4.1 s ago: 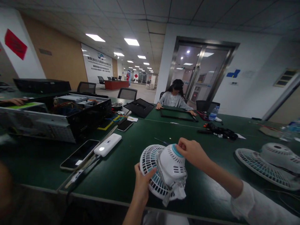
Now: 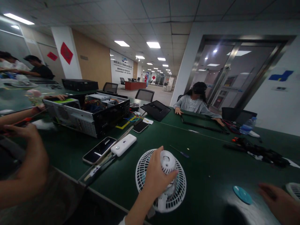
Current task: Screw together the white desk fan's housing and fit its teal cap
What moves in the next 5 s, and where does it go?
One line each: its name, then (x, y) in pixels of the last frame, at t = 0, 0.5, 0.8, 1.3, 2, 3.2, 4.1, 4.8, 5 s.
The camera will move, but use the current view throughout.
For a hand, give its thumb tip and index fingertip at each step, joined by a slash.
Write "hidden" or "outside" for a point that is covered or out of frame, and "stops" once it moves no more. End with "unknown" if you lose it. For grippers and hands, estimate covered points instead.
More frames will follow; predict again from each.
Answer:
small purple-handled screwdriver: (180, 152) (180, 152) (180, 152) (180, 152) (180, 151) (173, 153) (175, 152) stops

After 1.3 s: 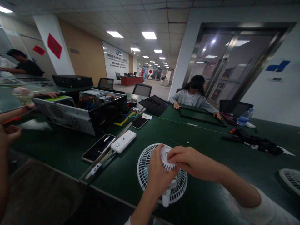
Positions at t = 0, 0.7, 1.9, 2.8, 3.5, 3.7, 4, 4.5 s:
small purple-handled screwdriver: (175, 142) (180, 145) (175, 148) (176, 147) (177, 145) (177, 145) (177, 146) (175, 152)
right hand: (174, 164)/(168, 169) (180, 145)/(181, 142) (179, 137)/(175, 130) (181, 135)/(177, 127) (181, 133)/(177, 126) (182, 133)/(177, 126) (182, 133)/(177, 127) (178, 146)/(171, 138)

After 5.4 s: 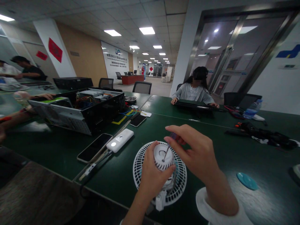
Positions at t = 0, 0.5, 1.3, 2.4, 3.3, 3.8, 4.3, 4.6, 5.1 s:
right hand: (169, 138)/(166, 129) (171, 136)/(164, 124) (168, 139)/(160, 128) (166, 140)/(160, 129) (171, 136)/(165, 121) (171, 138)/(164, 126) (170, 138)/(164, 125) (168, 138)/(164, 127) (173, 137)/(163, 121)

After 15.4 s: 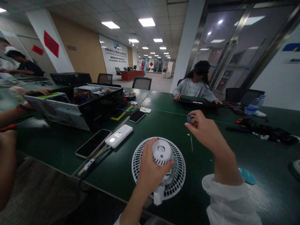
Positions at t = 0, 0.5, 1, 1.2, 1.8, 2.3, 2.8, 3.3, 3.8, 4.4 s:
teal round cap: (247, 176) (247, 176) (246, 172) (245, 171) (150, 150) (156, 148) (156, 148) (154, 147) (151, 146) (156, 147)
small purple-handled screwdriver: (191, 130) (190, 145) (190, 145) (190, 145) hidden hidden hidden hidden hidden hidden
right hand: (186, 124)/(188, 116) (192, 137)/(193, 135) unknown

